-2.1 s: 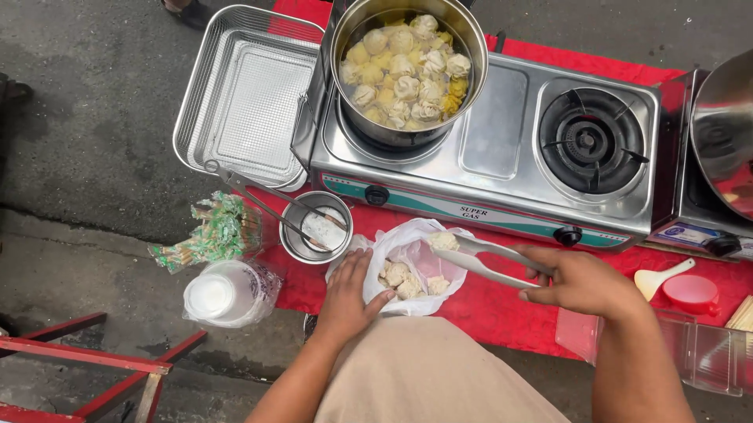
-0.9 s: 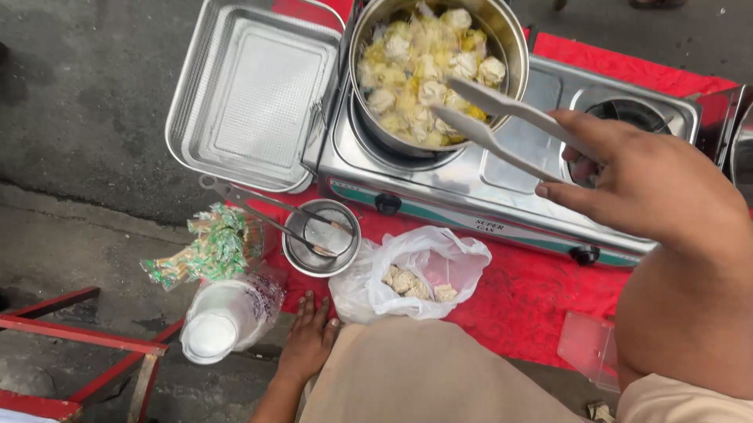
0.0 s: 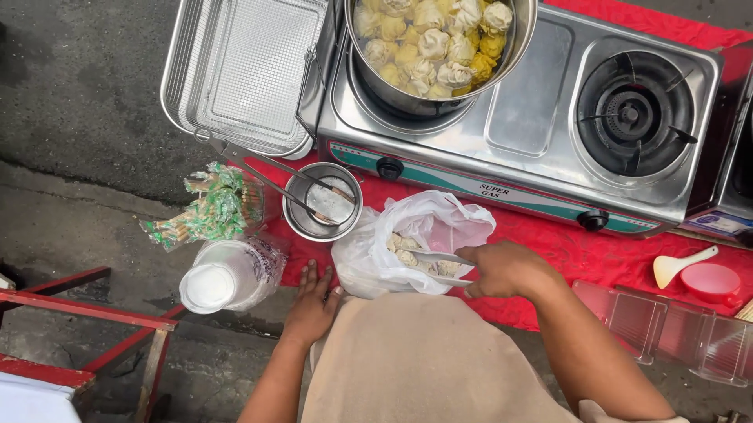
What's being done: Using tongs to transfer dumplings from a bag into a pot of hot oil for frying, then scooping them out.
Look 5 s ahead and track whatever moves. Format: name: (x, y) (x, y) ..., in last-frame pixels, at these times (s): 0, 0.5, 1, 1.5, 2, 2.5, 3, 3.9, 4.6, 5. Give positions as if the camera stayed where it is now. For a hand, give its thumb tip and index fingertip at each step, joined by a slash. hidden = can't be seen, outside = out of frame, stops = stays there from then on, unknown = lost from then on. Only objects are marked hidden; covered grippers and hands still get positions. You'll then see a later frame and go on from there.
gray plastic tongs: (447, 268) (552, 119) (575, 100) (461, 270) (452, 269) (515, 178) (489, 11) (482, 254) (471, 264) (534, 137)
pale dumpling: (428, 267) (503, 71) (497, 19) (497, 19) (497, 19) (497, 19) hidden hidden hidden hidden
pale dumpling: hidden hidden hidden hidden (429, 260) (468, 148) outside hidden hidden hidden
pale dumpling: hidden hidden hidden hidden hidden hidden hidden (425, 255) (426, 258) (479, 105)
right hand: (468, 295)/(457, 256) (569, 172)/(584, 118) (579, 162)/(608, 105) (496, 301)/(488, 262) (467, 299)/(464, 255) (548, 223)/(547, 166) (511, 66)/outside (516, 286)/(509, 243) (492, 271)/(472, 249) (566, 193)/(567, 126)

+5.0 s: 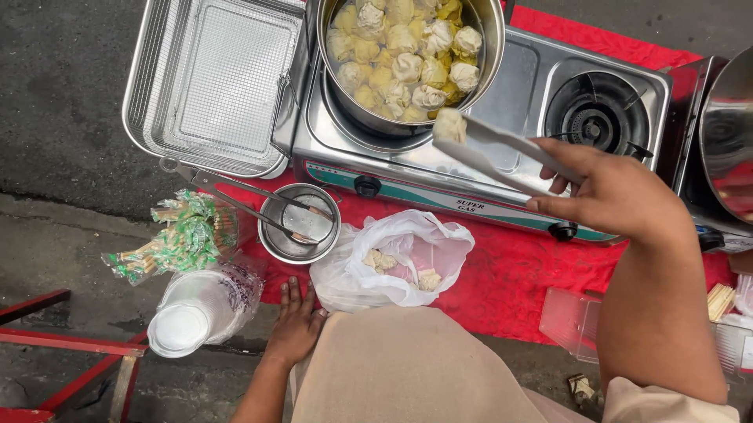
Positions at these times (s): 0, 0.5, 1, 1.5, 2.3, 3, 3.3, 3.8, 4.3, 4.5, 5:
gray plastic tongs: (504, 155) (430, 7) (479, 221) (465, 294) (545, 95) (536, 90) (447, 264) (442, 302) (446, 293) (455, 290) (525, 153)
pale dumpling: (449, 126) outside hidden hidden hidden hidden hidden hidden hidden hidden hidden
pale dumpling: (428, 280) (428, 280) (428, 280) (431, 281) (494, 55) hidden hidden hidden hidden hidden hidden
pale dumpling: hidden hidden hidden hidden hidden hidden hidden (416, 297) (413, 297) (428, 294) (470, 136)
left hand: (324, 309)/(308, 282) (322, 308)/(311, 282) (322, 309)/(308, 281) (322, 308)/(310, 282) (323, 307)/(310, 283) (322, 306)/(309, 282) (332, 301)/(326, 287) (352, 328)/(356, 322) (363, 328)/(369, 320) (364, 324)/(372, 313) (359, 315)/(353, 272)
right hand: (535, 210)/(534, 144) (468, 61)/outside (526, 256)/(505, 199) (496, 326)/(485, 281) (572, 148)/(580, 87) (572, 144)/(572, 68) (489, 290)/(471, 247) (478, 334)/(462, 289) (472, 295)/(449, 278) (498, 298)/(472, 278) (578, 201)/(564, 126)

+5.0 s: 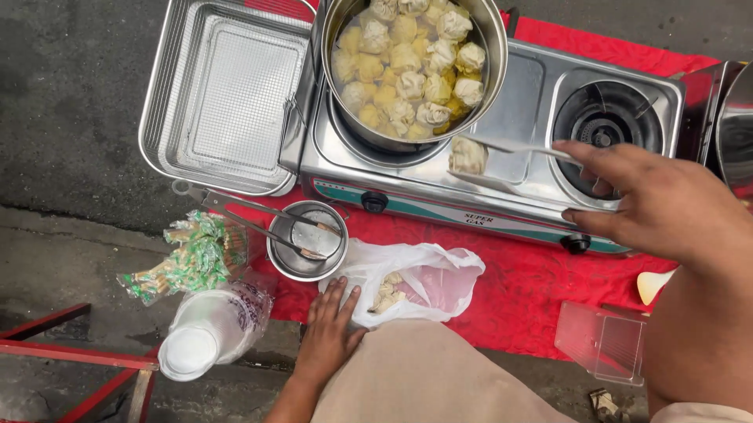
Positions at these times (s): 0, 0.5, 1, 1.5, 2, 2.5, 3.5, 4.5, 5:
gray plastic tongs: (524, 172) (425, 69) (484, 265) (428, 304) (423, 305) (419, 51) (467, 292) (489, 290) (500, 280)
pale dumpling: (468, 155) (378, 77) (376, 76) (376, 76) (376, 76) (376, 76) (376, 76) hidden hidden
pale dumpling: hidden hidden hidden hidden (414, 307) (365, 30) hidden hidden hidden
left hand: (364, 332)/(357, 289) (361, 325)/(356, 284) (357, 331)/(366, 308) (352, 325)/(342, 280) (343, 319)/(337, 280) (338, 314)/(343, 278) (364, 300)/(375, 274) (350, 343)/(346, 309) (354, 331)/(341, 302)
right hand: (578, 219)/(561, 145) (473, 99)/(452, 39) (533, 287)/(503, 243) (459, 332)/(442, 286) (452, 326)/(431, 289) (447, 101)/(458, 27) (456, 329)/(482, 296) (471, 322)/(479, 295) (475, 319)/(480, 293)

